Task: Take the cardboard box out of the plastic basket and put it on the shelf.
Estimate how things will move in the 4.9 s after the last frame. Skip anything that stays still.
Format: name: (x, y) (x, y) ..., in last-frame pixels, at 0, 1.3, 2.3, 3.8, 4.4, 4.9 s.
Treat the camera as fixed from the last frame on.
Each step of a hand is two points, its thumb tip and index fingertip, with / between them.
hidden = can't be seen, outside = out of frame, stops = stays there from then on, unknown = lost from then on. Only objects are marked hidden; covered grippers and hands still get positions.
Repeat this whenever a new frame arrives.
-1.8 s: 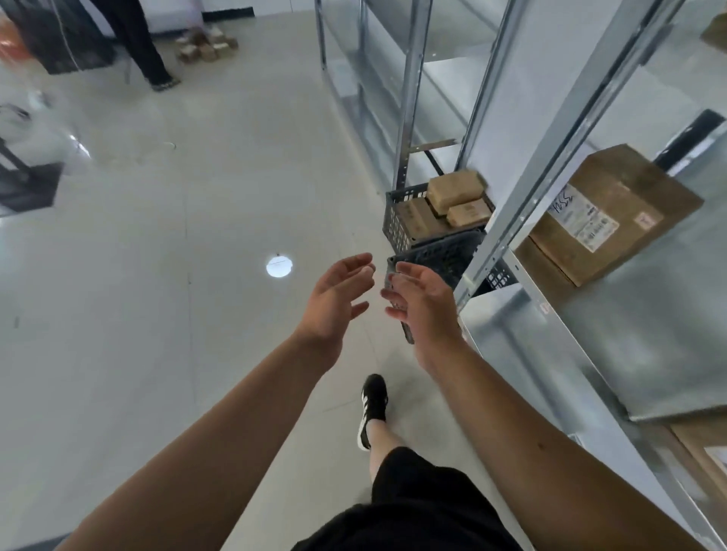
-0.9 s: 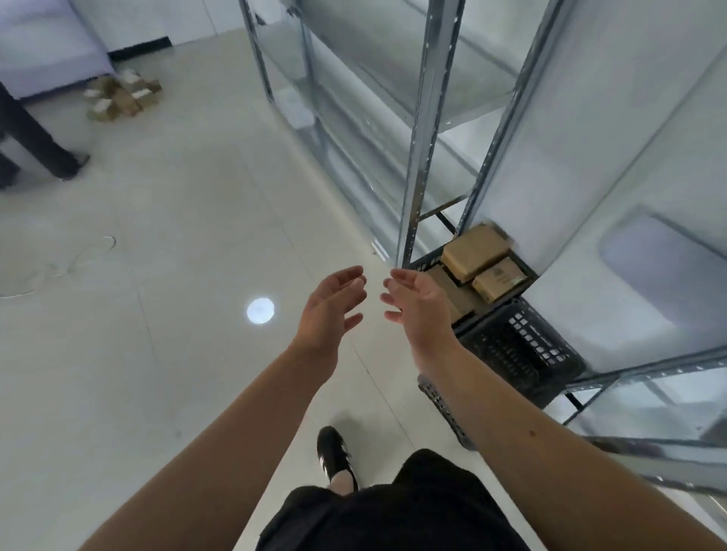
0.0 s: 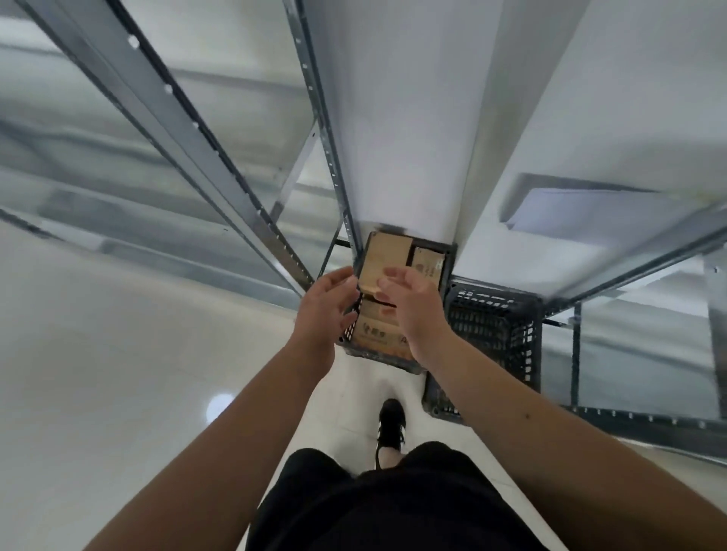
large cardboard box labeled 7786: (384, 259) (384, 259) (385, 260) (403, 176) (402, 87) outside
left hand: (355, 283)/(356, 273) (369, 279)/(368, 277) (370, 275)/(361, 269) (373, 183)/(365, 175) (327, 121)/(322, 84) (294, 9)/outside
right hand: (383, 280)/(380, 272) (398, 272)/(403, 274) (391, 265)/(401, 267) (417, 209)/(423, 186) (409, 171)/(446, 126) (492, 63)/outside

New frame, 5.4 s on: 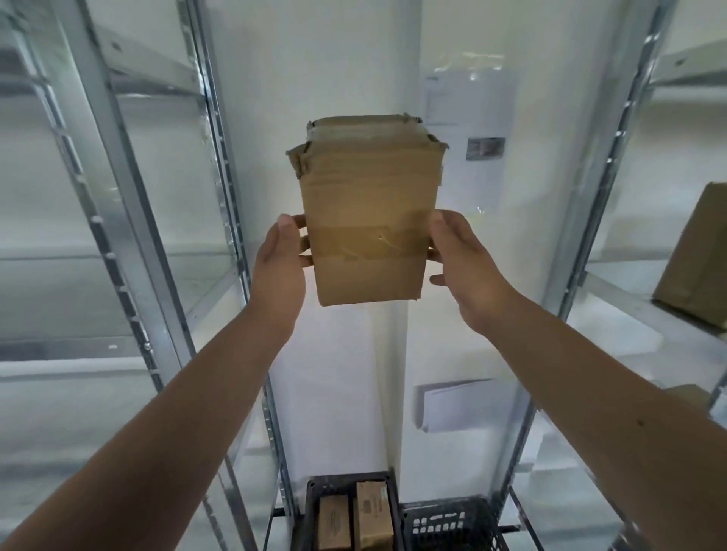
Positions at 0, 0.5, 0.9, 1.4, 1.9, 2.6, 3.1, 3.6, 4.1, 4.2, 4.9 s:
large cardboard box labeled 7786: (368, 214) (377, 142) (364, 193) (376, 201) (393, 202) (534, 231) outside hidden hidden hidden hidden
left hand: (284, 217)/(316, 223) (273, 148)/(313, 159) (284, 163)/(320, 182) (305, 172)/(323, 184) (336, 176)/(349, 186) (492, 239)/(482, 215) outside outside unknown
right hand: (431, 208)/(419, 216) (470, 145)/(426, 172) (431, 175)/(412, 187) (440, 165)/(416, 184) (460, 172)/(432, 194) (581, 244)/(589, 217) outside unknown

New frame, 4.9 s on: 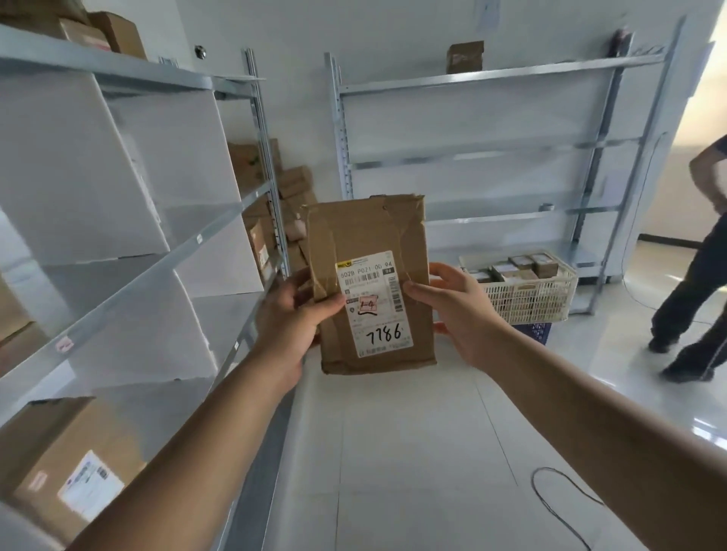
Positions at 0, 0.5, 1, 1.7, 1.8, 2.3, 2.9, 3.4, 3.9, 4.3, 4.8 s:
large cardboard box labeled 7786: (369, 285) (387, 216) (385, 184) (330, 165) (322, 163) (294, 146) (286, 146) (280, 148) (262, 150) (249, 153) (249, 152)
left hand: (345, 298)/(329, 271) (369, 224)/(361, 208) (372, 194)/(364, 184) (322, 172)/(314, 166) (313, 171)/(305, 164) (284, 157)/(273, 147) (274, 161)/(260, 151) (269, 167)/(258, 159) (248, 169)/(239, 160) (235, 171)/(225, 162) (236, 170)/(223, 161)
right hand: (404, 285)/(406, 271) (409, 220)/(411, 212) (399, 189)/(399, 184) (341, 170)/(340, 167) (333, 168)/(331, 166) (297, 155)/(292, 153) (277, 157)/(272, 154) (269, 160)/(265, 156) (250, 160)/(248, 155) (239, 162)/(234, 158) (240, 162)/(234, 158)

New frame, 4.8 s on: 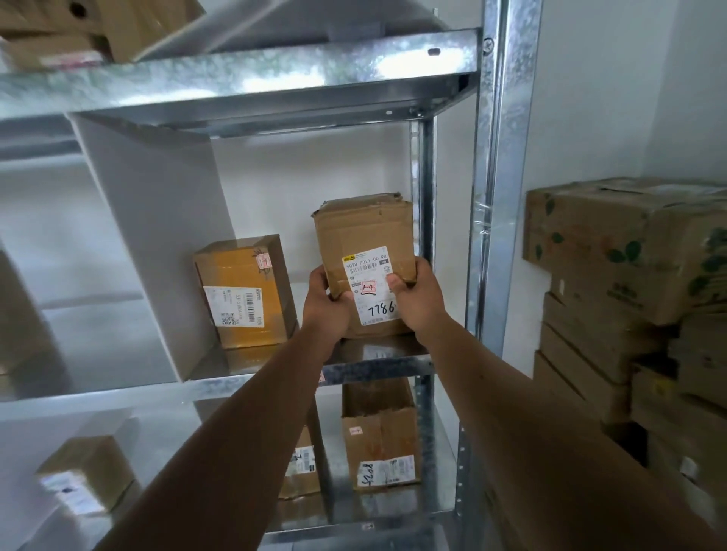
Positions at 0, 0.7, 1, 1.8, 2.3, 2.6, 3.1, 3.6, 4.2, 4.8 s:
large cardboard box labeled 7786: (368, 266) (364, 268) (359, 267) (291, 294) hidden hidden hidden hidden hidden hidden
left hand: (346, 293)/(331, 264) (361, 322)/(346, 294) (362, 325)/(342, 291) (142, 415)/(122, 388) outside unknown
right hand: (394, 275)/(403, 259) (388, 309)/(411, 270) (382, 310)/(409, 273) (158, 404)/(167, 385) outside outside unknown

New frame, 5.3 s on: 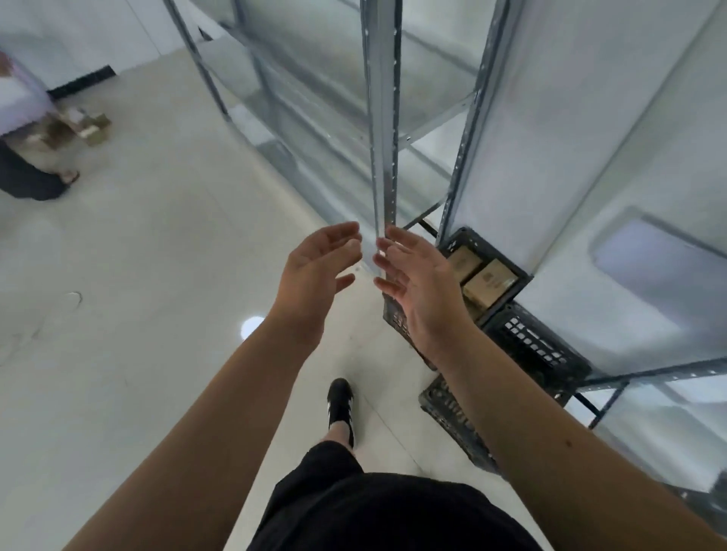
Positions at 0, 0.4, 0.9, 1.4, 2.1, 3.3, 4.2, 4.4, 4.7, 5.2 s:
small cardboard box labeled 040563: (490, 284) (490, 284) (490, 284) (490, 284) (490, 284) (498, 233) outside outside outside outside
left hand: (355, 247)/(357, 230) (420, 186)/(428, 178) (467, 204)/(472, 201) (457, 243)/(462, 241) (468, 280)/(471, 273) (481, 234)/(488, 224) outside outside outside outside
right hand: (392, 252)/(387, 233) (447, 200)/(449, 191) (496, 226)/(499, 220) (478, 253)/(482, 255) (485, 281)/(495, 286) (499, 242)/(511, 241) outside outside outside unknown

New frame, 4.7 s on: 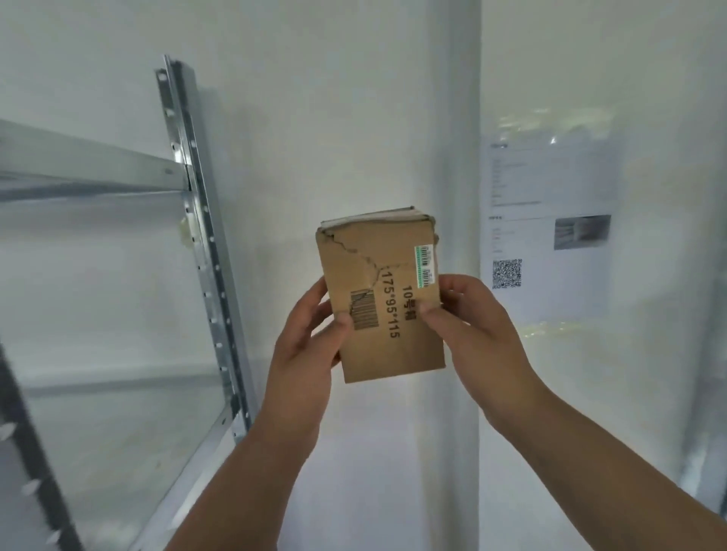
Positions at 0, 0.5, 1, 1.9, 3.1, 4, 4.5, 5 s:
small cardboard box labeled 040563: (382, 295) (388, 273) (387, 322) (378, 289) (371, 282) (404, 301) (461, 428) outside
left hand: (341, 314)/(335, 275) (306, 267)/(334, 261) (308, 283)/(345, 281) (332, 286)/(327, 262) (335, 308)/(307, 277) (386, 333)/(363, 283) (444, 457)/(416, 405) outside/(504, 534)
right hand: (421, 296)/(422, 283) (453, 249)/(433, 266) (449, 272)/(433, 294) (433, 286)/(422, 266) (413, 292)/(440, 248) (421, 331)/(440, 275) (493, 458)/(488, 411) outside

